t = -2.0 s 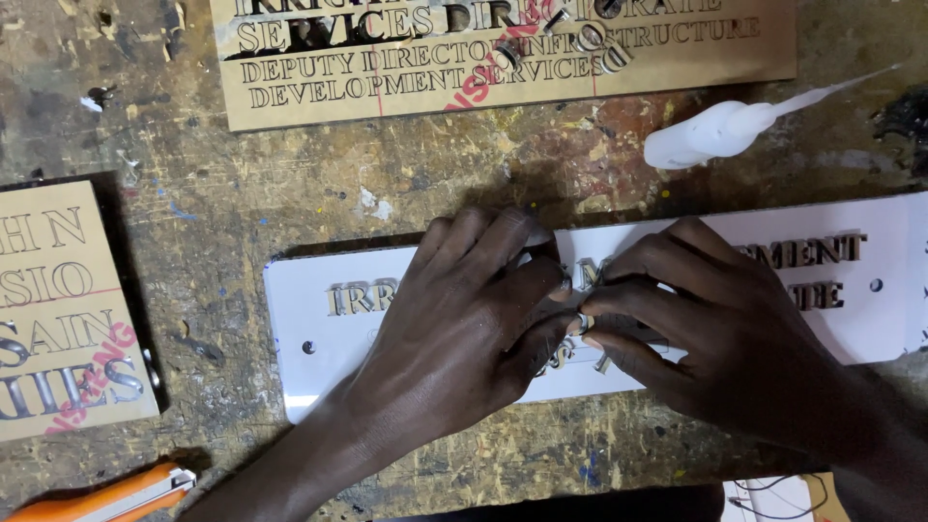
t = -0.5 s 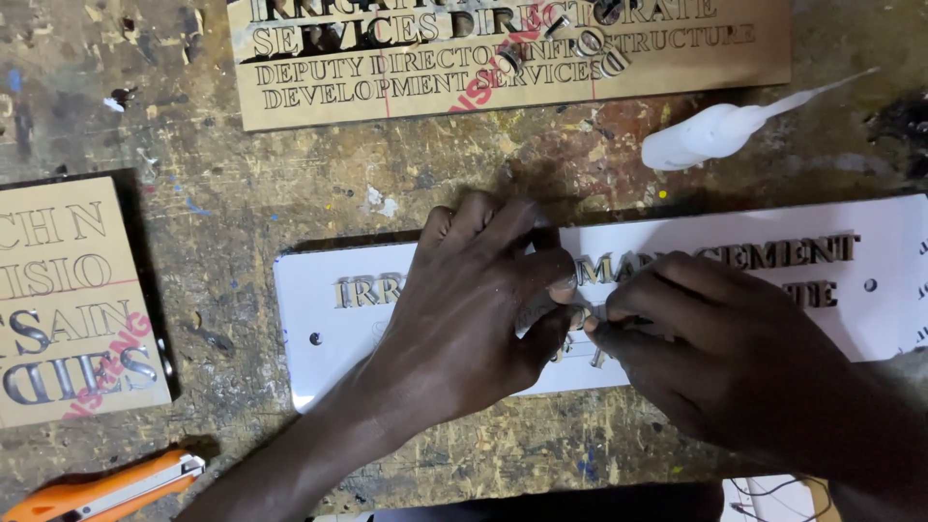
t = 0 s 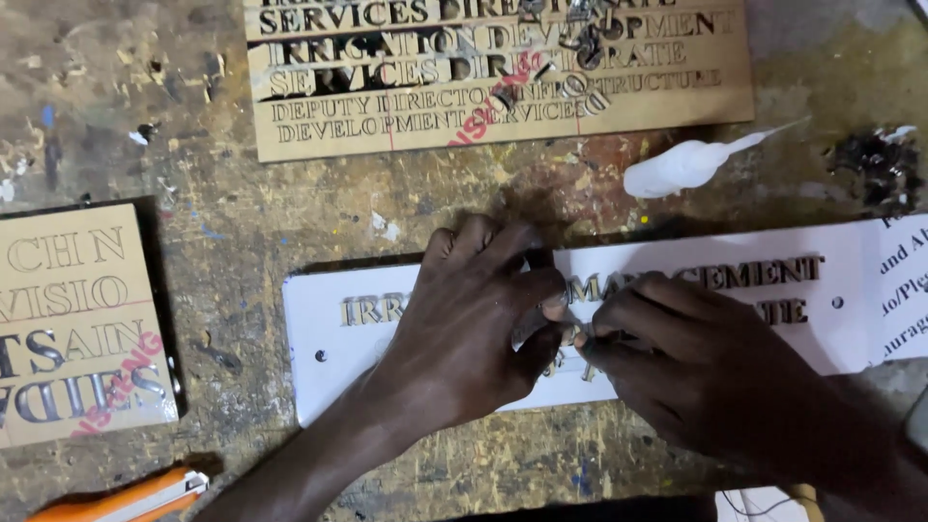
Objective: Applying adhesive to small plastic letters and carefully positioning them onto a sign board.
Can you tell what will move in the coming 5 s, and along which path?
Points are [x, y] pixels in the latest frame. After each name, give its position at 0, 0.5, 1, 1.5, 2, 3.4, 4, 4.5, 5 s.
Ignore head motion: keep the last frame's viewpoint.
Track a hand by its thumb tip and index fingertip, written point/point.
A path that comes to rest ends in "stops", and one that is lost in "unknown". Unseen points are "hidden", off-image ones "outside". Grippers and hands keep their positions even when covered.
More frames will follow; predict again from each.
white plastic glue bottle with long nozzle: [682, 167] [682, 167] [682, 167] [682, 167] [682, 167] [672, 181] [702, 180] [779, 162] [800, 165]
small gold plastic letter I: [589, 371] [589, 371] [589, 371] [589, 371] [589, 371] [597, 361] hidden hidden [582, 331]
left hand: [556, 340]/[552, 316] [554, 343]/[558, 301] [545, 350]/[556, 316] [565, 336]/[553, 321] [566, 338]/[573, 324] [574, 401]/[580, 360] [611, 411]/[618, 378] [632, 401]/[650, 368] [575, 349]/[587, 311]
right hand: [602, 370]/[607, 366] [598, 370]/[599, 361] [612, 357]/[602, 344] [606, 347]/[613, 352] [632, 325]/[621, 316] [671, 211]/[667, 150] [691, 209]/[712, 147] [772, 197]/[770, 100] [796, 197]/[783, 176]

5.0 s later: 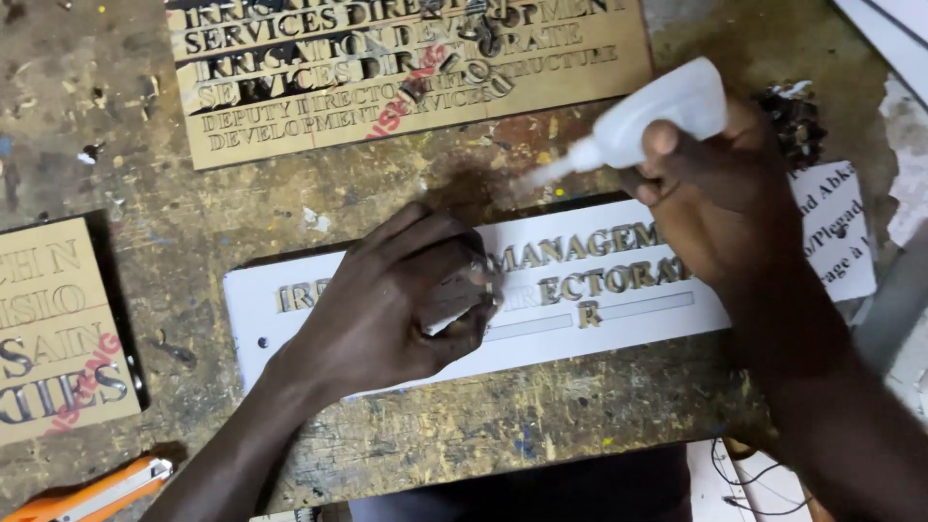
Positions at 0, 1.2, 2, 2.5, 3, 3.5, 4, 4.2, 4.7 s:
white plastic glue bottle with long nozzle: [655, 119] [614, 199] [615, 198] [612, 204] [609, 212] [667, 146] [605, 140] [594, 141] [594, 141]
left hand: [485, 312]/[493, 276] [477, 317]/[479, 288] [477, 318]/[480, 283] [478, 314]/[481, 287] [479, 315]/[481, 285] [481, 314]/[487, 285] [481, 319]/[483, 287] [485, 312]/[481, 281] [485, 310]/[474, 272]
right hand: [651, 148]/[647, 132] [610, 199]/[625, 196] [606, 201]/[620, 184] [603, 213]/[613, 196] [598, 219]/[611, 205] [666, 171]/[670, 133] [597, 170]/[616, 128] [605, 178]/[610, 105] [509, 323]/[502, 284]

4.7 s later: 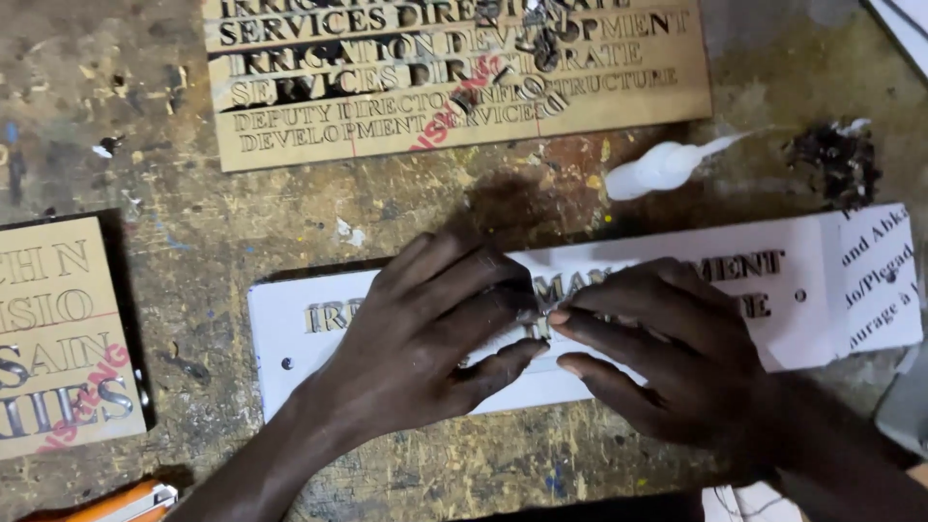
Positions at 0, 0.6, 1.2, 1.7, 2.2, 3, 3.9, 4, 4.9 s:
small gold plastic letter I: [544, 325] [554, 339] [557, 343] [559, 332] [553, 331] [551, 331] [551, 331] [551, 331] hidden
left hand: [546, 345]/[533, 303] [550, 359]/[542, 323] [535, 341]/[539, 318] [523, 338]/[539, 311] [514, 347]/[540, 313] [521, 348]/[538, 316] [516, 348]/[544, 309] [516, 348]/[540, 316] [524, 357]/[552, 343]

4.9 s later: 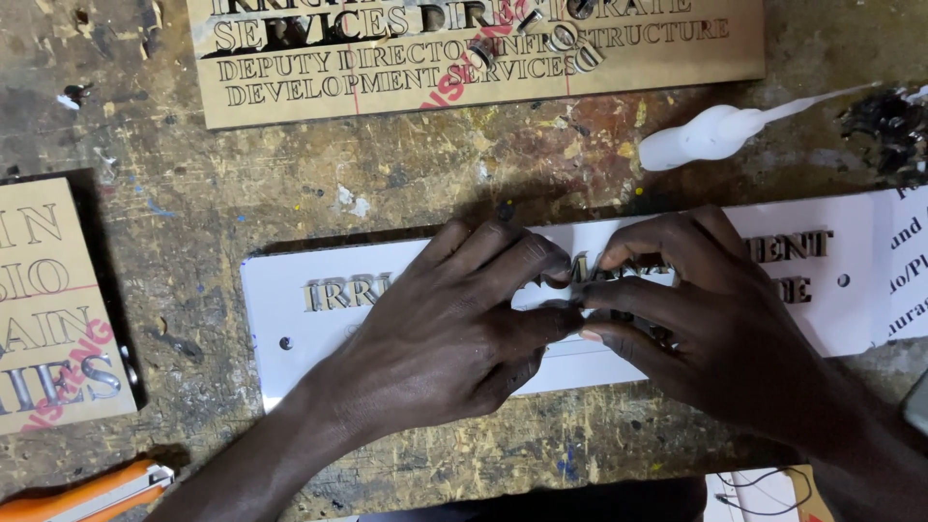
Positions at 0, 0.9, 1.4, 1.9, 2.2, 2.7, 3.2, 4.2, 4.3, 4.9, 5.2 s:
white plastic glue bottle with long nozzle: [705, 136] [705, 136] [705, 136] [705, 136] [705, 136] [705, 136] [705, 136] [705, 136] [705, 136] [705, 136] [690, 150]
small gold plastic letter R: [667, 337] [667, 337] [667, 337] [667, 337] [667, 337] [667, 337] [668, 337] [628, 344] [628, 349] [588, 331] [565, 321]
left hand: [544, 342]/[575, 328] [544, 340]/[555, 332] [534, 343]/[565, 322] [540, 338]/[555, 332] [532, 342]/[560, 328] [540, 350]/[573, 318] [540, 332]/[562, 299] [611, 349]/[604, 319] [611, 352]/[604, 324] [560, 326]/[556, 292] [547, 336]/[545, 285]
right hand: [582, 331]/[594, 303] [648, 288]/[633, 279] [669, 303]/[652, 283] [675, 340]/[671, 303] [717, 299]/[711, 278] [675, 345]/[671, 306] [668, 351]/[672, 324] [620, 349]/[625, 322] [623, 351]/[620, 326] [711, 228]/[755, 110] [714, 173]/[703, 133]

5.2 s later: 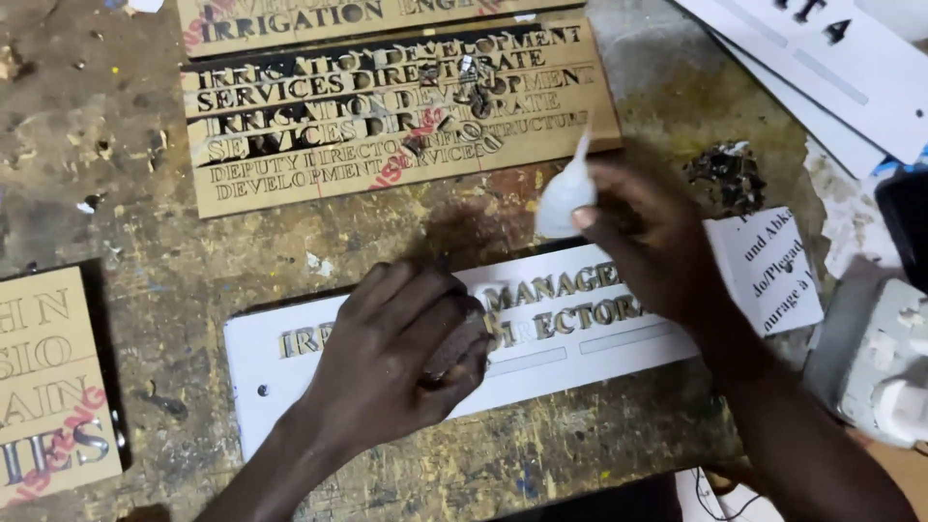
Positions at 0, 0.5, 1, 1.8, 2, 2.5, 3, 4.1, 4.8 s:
white plastic glue bottle with long nozzle: [566, 199] [629, 228] [605, 249] [603, 250] [602, 250] [605, 244] [610, 236] [614, 245] [616, 238]
left hand: [479, 351]/[471, 309] [478, 335]/[477, 311] [486, 332]/[482, 311] [488, 331]/[482, 315] [487, 330]/[483, 319] [486, 332]/[482, 312] [485, 337]/[490, 310] stops
right hand: [581, 212]/[572, 186] [644, 230]/[617, 202] [606, 244]/[590, 227] [603, 251]/[587, 235] [601, 250]/[587, 229] [603, 242]/[593, 229] [609, 232]/[597, 222] [611, 247]/[599, 221] [617, 234]/[606, 212]

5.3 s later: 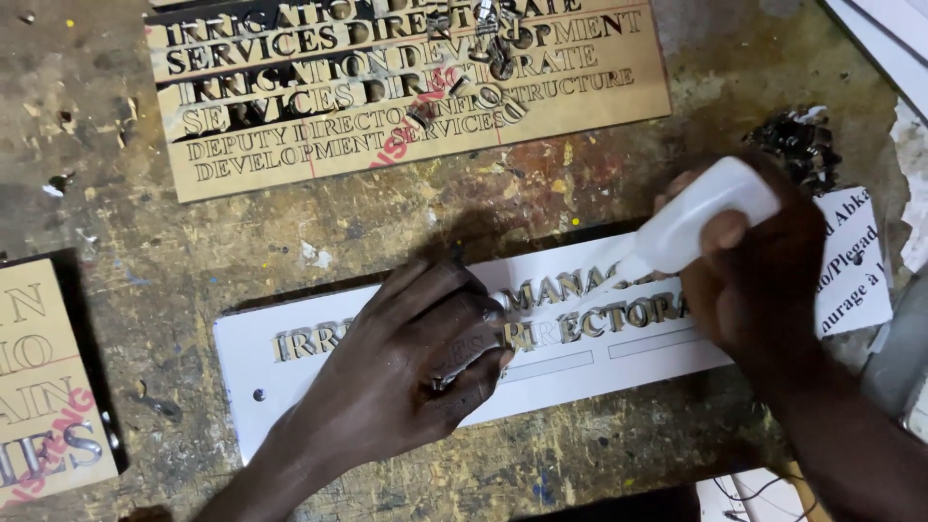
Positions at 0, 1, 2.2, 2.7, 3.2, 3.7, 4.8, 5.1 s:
white plastic glue bottle with long nozzle: [699, 218] [637, 176] stops
small gold plastic letter R: [506, 335] [512, 333] [550, 338] stops
left hand: [503, 358]/[521, 315] [516, 353]/[506, 328] [532, 372]/[517, 334] [517, 380]/[521, 336] [516, 374]/[518, 333] stops
right hand: [724, 230]/[678, 195] [749, 176]/[785, 104] [556, 347]/[551, 329] [549, 345]/[548, 327] stops

